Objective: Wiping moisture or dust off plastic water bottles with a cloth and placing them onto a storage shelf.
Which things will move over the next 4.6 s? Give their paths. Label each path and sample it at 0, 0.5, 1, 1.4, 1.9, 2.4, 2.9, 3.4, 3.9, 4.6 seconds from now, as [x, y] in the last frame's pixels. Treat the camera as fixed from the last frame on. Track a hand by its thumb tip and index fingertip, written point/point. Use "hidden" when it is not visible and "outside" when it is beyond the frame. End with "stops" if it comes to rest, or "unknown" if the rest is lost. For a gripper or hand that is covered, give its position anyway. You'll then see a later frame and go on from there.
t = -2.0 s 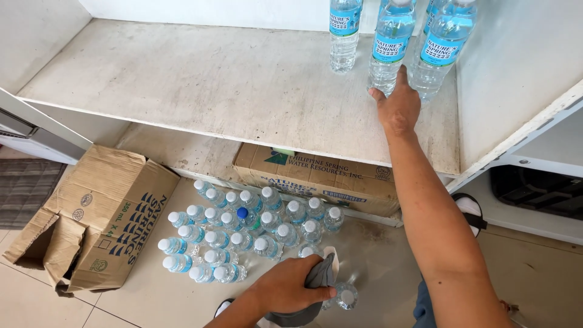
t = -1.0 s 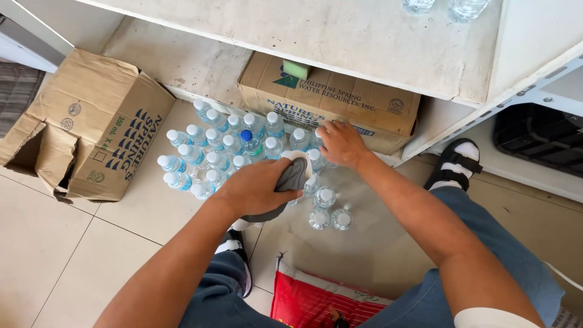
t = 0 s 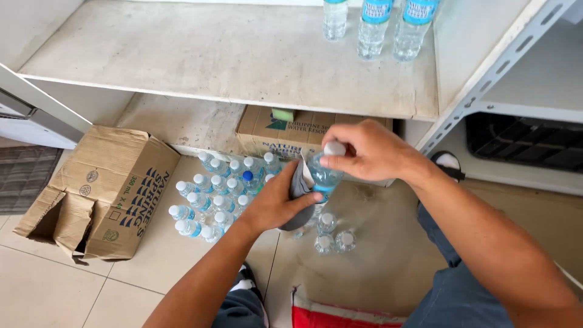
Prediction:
grey cloth: [301, 193] [311, 209] [304, 181] [268, 139] [273, 141] [360, 173] [300, 144] [266, 137] [314, 172] [309, 203]
clear water bottle with blue label: [323, 178] [345, 156] [316, 151] [310, 177] [318, 170] [384, 101] [320, 167] [302, 166] [322, 138] [328, 163]
left hand: [324, 199]/[309, 163] [348, 217]/[343, 186] [314, 154]/[307, 142] [291, 126]/[281, 125] [293, 142]/[277, 127] [382, 207]/[357, 136] [319, 152]/[288, 101] [283, 120]/[275, 131] [338, 162]/[302, 122] [284, 136]/[304, 158]
right hand: [328, 160]/[326, 148] [361, 98]/[362, 76] [319, 162]/[309, 139] [304, 199]/[305, 192] [321, 173]/[310, 181] [408, 94]/[380, 99] [328, 169]/[312, 181] [306, 183]/[316, 174] [331, 150]/[325, 148] [306, 188]/[317, 145]

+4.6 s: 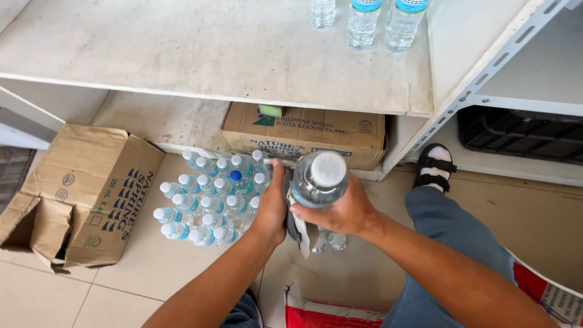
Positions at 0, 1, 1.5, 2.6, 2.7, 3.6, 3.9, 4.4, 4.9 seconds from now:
grey cloth: [299, 223] [286, 183] [271, 163] [259, 164] [257, 165] [338, 202] [330, 217] [267, 167] [253, 169]
clear water bottle with blue label: [319, 187] [313, 188] [313, 186] [294, 184] [296, 190] [349, 130] [350, 134] [300, 190] [301, 196]
left hand: [274, 156]/[293, 176] [291, 151]/[284, 159] [300, 158]/[285, 152] [284, 150]/[270, 143] [286, 149]/[268, 152] [356, 223]/[327, 156] [338, 187]/[314, 152] [260, 146]/[261, 139] [269, 144]/[254, 149]
right hand: [297, 211]/[308, 167] [307, 180]/[298, 159] [315, 174]/[295, 173] [288, 217]/[282, 172] [289, 222]/[285, 186] [368, 127]/[347, 125] [347, 151]/[343, 134] [298, 211]/[296, 176] [310, 202]/[301, 213]

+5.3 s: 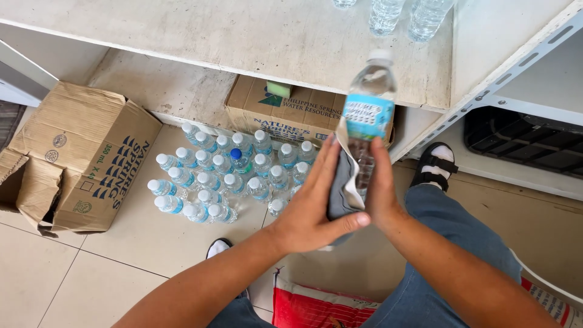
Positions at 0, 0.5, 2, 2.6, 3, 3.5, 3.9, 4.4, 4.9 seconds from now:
grey cloth: [344, 182] [314, 169] [274, 140] [329, 200] [326, 202] [341, 192] [329, 187] [275, 142] [258, 129]
clear water bottle with blue label: [367, 123] [326, 155] [312, 175] [359, 124] [356, 122] [366, 126] [338, 123] [313, 170] [320, 192]
left hand: [369, 219]/[338, 136] [336, 170]/[293, 122] [304, 138]/[276, 114] [368, 209]/[343, 151] [336, 164]/[321, 162] [369, 205]/[334, 144] [343, 168]/[319, 136] [299, 130]/[275, 114] [275, 119]/[264, 130]
right hand: [380, 136]/[343, 138] [352, 169]/[326, 150] [321, 176]/[297, 165] [351, 134]/[356, 126] [349, 133]/[353, 127] [378, 127]/[362, 124] [358, 140]/[350, 127] [318, 190]/[314, 148] [331, 190]/[314, 204]

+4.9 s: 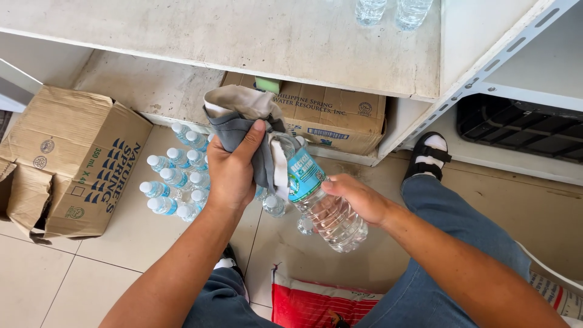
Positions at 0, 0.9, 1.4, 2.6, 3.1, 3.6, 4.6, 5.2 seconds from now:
grey cloth: [248, 128] [260, 133] [251, 133] [332, 199] [294, 182] [310, 194] [271, 135] [308, 168]
clear water bottle with blue label: [314, 190] [316, 199] [307, 185] [376, 136] [334, 177] [358, 173] [313, 196] [331, 151]
left hand: [265, 117]/[254, 128] [283, 118]/[270, 131] [269, 116]/[257, 133] [365, 211]/[344, 182] [284, 133]/[290, 153] [323, 142]/[338, 157] [286, 127]/[277, 147] [333, 177]/[318, 141]
right hand: [326, 187]/[309, 202] [324, 189]/[295, 207] [300, 205]/[304, 182] [405, 135]/[381, 119] [303, 209]/[324, 151] [325, 214]/[345, 150] [320, 181]/[297, 188] [351, 147]/[325, 147]

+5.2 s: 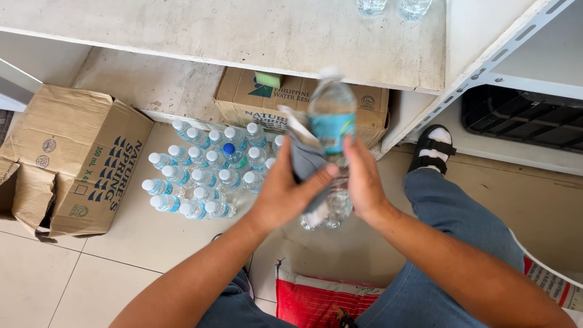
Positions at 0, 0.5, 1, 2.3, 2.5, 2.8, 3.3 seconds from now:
grey cloth: [308, 164] [314, 187] [328, 205] [323, 179] [325, 177] [326, 171] [322, 179]
clear water bottle with blue label: [332, 146] [355, 122] [351, 115] [350, 135] [352, 130] [359, 128] [339, 111]
left hand: [333, 173]/[317, 136] [319, 148]/[314, 171] [342, 170]/[332, 170] [341, 203]/[314, 183] [339, 203]/[318, 178] [334, 200]/[324, 162] [359, 196]/[329, 163]
right hand: [352, 142]/[326, 142] [345, 152]/[365, 116] [338, 148]/[355, 111] [346, 128]/[352, 131] [349, 125]/[355, 128] [353, 118]/[361, 124] [364, 138]/[356, 106]

